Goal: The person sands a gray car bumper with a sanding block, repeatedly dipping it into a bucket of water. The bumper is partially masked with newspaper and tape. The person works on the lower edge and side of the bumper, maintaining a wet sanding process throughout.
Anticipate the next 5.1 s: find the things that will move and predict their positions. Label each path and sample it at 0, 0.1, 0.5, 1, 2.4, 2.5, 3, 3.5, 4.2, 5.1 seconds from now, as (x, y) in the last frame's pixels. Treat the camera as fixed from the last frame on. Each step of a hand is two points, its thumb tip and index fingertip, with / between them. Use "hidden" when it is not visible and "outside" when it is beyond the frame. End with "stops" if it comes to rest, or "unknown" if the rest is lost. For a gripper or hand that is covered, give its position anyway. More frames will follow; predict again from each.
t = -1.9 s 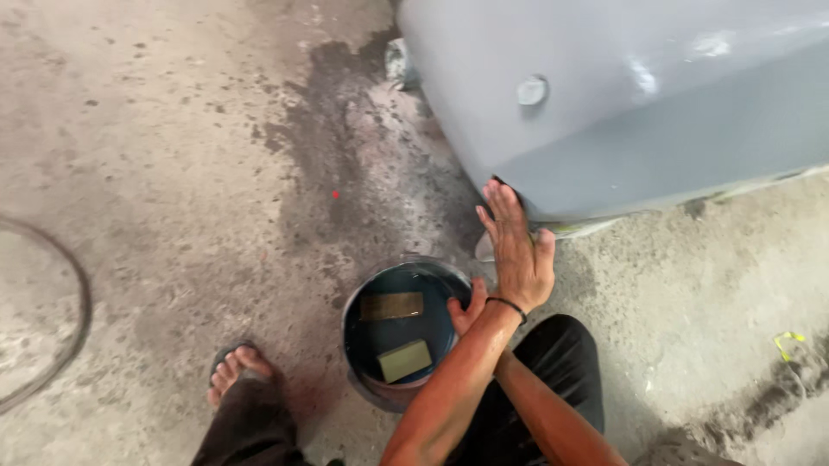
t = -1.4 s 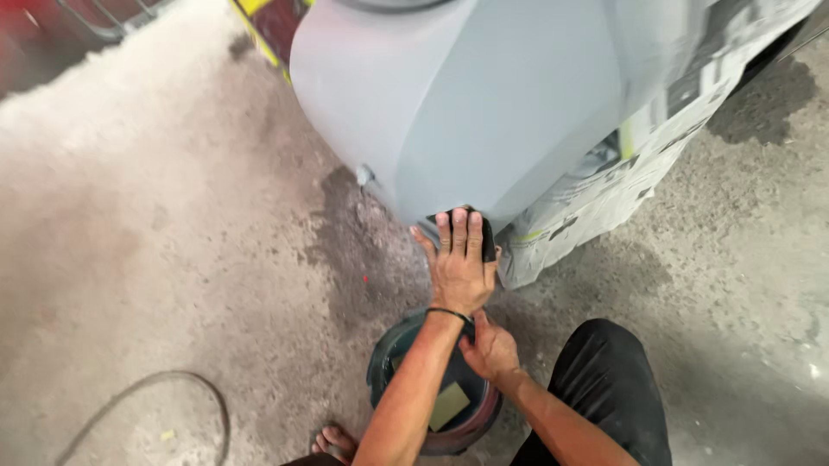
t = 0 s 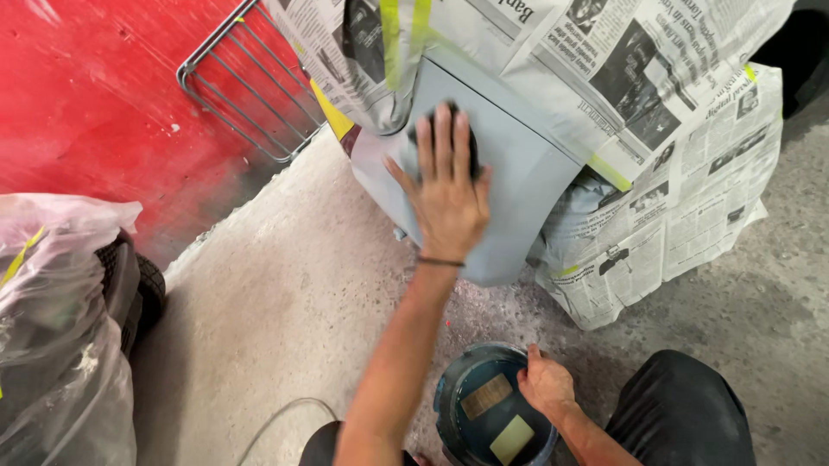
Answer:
sanding block wrapped in dark sandpaper: (443, 140) (453, 190) (451, 189) (453, 215) (487, 215) (515, 186) (527, 201) (508, 250) hidden (517, 275)
left hand: (484, 175)/(458, 130) (492, 195)/(459, 152) (496, 200)/(459, 161) (494, 219)/(459, 183) (506, 235)/(524, 188) (518, 229)/(534, 182) (515, 238)/(549, 197) (515, 272)/(534, 229) (498, 344)/(484, 319) (511, 367)/(511, 362)
right hand: (520, 365)/(530, 339) (518, 364)/(530, 338) (518, 364)/(530, 339) (513, 368)/(526, 343) (514, 375)/(526, 352) (514, 372)/(526, 353) (515, 374)/(527, 356) (516, 372)/(528, 356) (484, 359)/(493, 338) (492, 287)/(536, 267)

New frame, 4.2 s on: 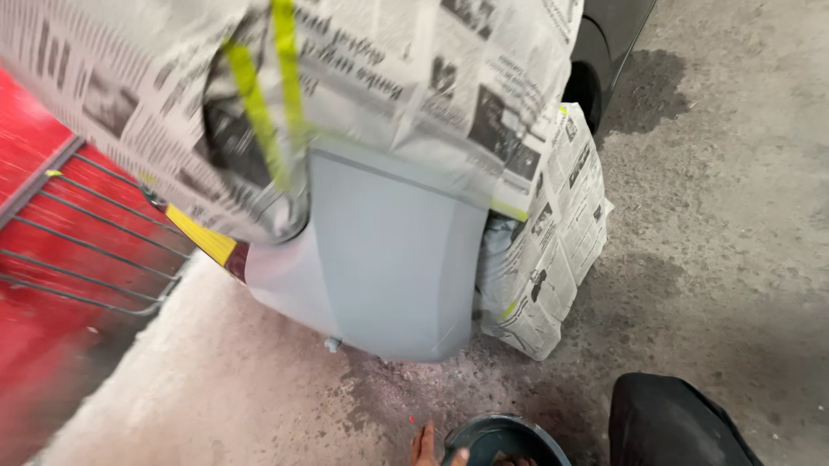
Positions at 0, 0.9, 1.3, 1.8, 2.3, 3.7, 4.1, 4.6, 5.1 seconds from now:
sanding block wrapped in dark sandpaper: hidden (471, 335) (400, 289) (347, 306) (358, 256) (327, 259) (382, 251) (391, 318) (387, 343)
left hand: (467, 415)/(442, 395) (491, 435)/(488, 429) (488, 422)/(473, 400) (486, 430)/(478, 411) (485, 430)/(475, 411) (483, 429)/(476, 414) (485, 430)/(479, 414) (488, 433)/(481, 417) (490, 435)/(483, 418)
right hand: (463, 441)/(462, 413) (451, 358)/(485, 318) (392, 286)/(403, 249) (359, 340)/(322, 298) (361, 297)/(330, 250) (340, 304)/(315, 262) (375, 293)/(371, 250) (381, 315)/(391, 280) (374, 327)/(399, 282)

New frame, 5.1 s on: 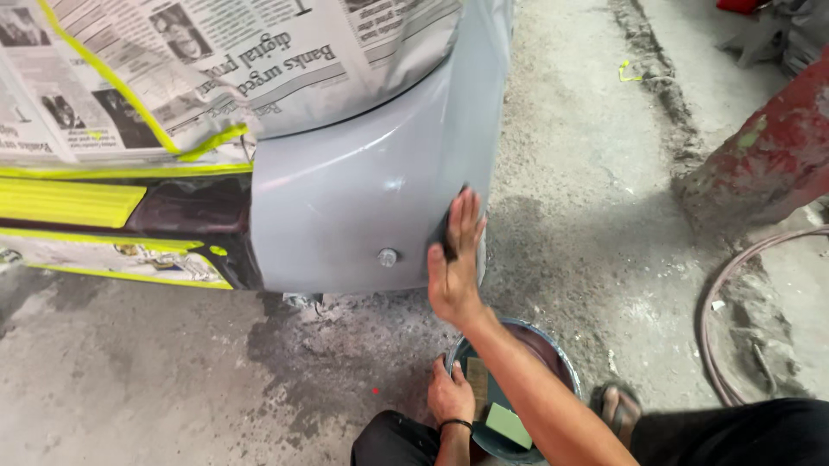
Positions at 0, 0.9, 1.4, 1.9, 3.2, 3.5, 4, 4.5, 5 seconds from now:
sanding block wrapped in dark sandpaper: (456, 225) (486, 130) (475, 174) (475, 226) (463, 238) (440, 238) (450, 269) (491, 376) (509, 309)
left hand: (456, 363)/(442, 355) (437, 382)/(421, 375) (432, 381)/(414, 373) (432, 389)/(414, 376) (436, 380)/(422, 376) (438, 380)/(425, 379) (433, 373)/(417, 367) (447, 369)/(436, 364) (456, 360)/(444, 353)
right hand: (440, 212)/(466, 159) (469, 160)/(479, 120) (464, 194)/(473, 155) (466, 215)/(478, 180) (454, 230)/(464, 206) (439, 256)/(446, 235) (447, 266)/(436, 266) (483, 371)/(483, 355) (511, 299)/(500, 287)

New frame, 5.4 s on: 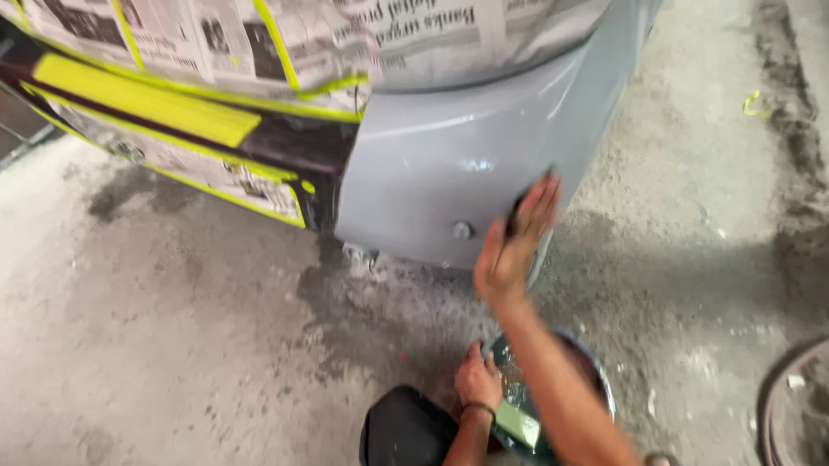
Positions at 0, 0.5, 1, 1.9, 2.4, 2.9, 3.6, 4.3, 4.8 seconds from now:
sanding block wrapped in dark sandpaper: (525, 210) (533, 140) (437, 167) (521, 350) (506, 363) (450, 300) (479, 179) (497, 223) (481, 199)
left hand: (491, 354)/(481, 343) (493, 352)/(483, 341) (497, 352)/(486, 339) (507, 347)/(490, 328) (509, 359)/(487, 354) (466, 311)/(441, 298) (526, 187)/(456, 183) (530, 215)/(466, 202) (524, 225)/(472, 210)
right hand: (506, 200)/(548, 159) (503, 187)/(520, 136) (449, 213)/(419, 172) (537, 352)/(522, 327) (512, 374)/(510, 362) (497, 337)/(492, 318) (497, 349)/(494, 331) (494, 346)/(495, 331) (505, 351)/(502, 334)

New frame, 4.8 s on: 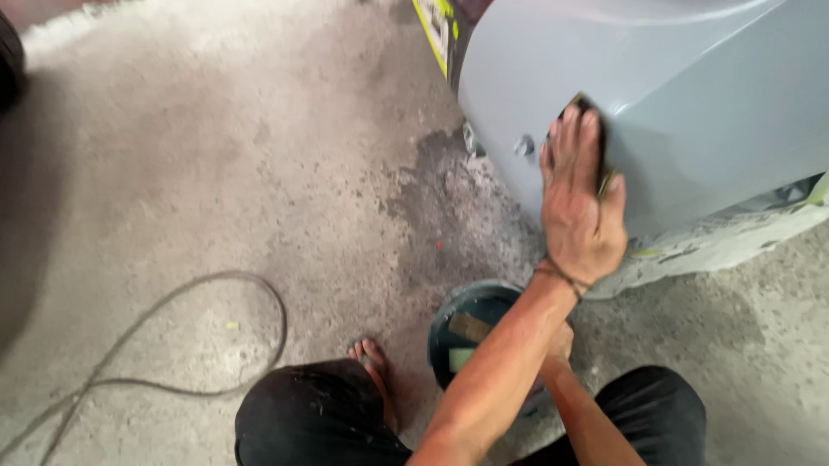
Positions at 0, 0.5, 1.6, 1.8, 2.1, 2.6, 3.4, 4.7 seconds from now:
sanding block wrapped in dark sandpaper: (586, 140) (533, 180) (540, 167) (483, 108) (502, 151) (487, 148) (541, 237) (531, 203)
left hand: (599, 196)/(572, 147) (551, 208)/(529, 170) (543, 185)/(540, 134) (501, 128)/(491, 96) (504, 149)/(493, 125) (492, 148)/(484, 130) (536, 218)/(524, 204) (538, 205)/(525, 174)
right hand: (521, 321)/(535, 310) (536, 323)/(550, 316) (542, 325)/(562, 311) (540, 324)/(561, 308) (539, 327)/(561, 310) (531, 331)/(558, 311) (540, 327)/(560, 307) (535, 321)/(559, 300)

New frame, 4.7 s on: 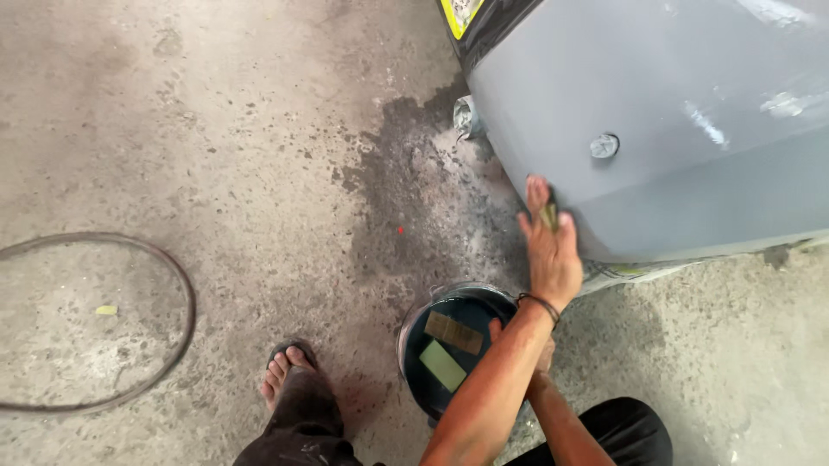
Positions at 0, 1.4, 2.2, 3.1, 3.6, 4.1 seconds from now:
sanding block wrapped in dark sandpaper: (547, 207) (440, 308) (499, 324) (485, 312) (484, 314) (696, 224)
left hand: (562, 212)/(538, 173) (436, 299)/(430, 289) (425, 324)/(416, 312) (462, 303)/(465, 288) (448, 292)/(441, 296) (453, 304)/(448, 275)
right hand: (496, 321)/(520, 302) (427, 331)/(435, 319) (497, 325)/(472, 314) (501, 313)/(495, 294) (509, 314)/(501, 298) (638, 236)/(709, 222)

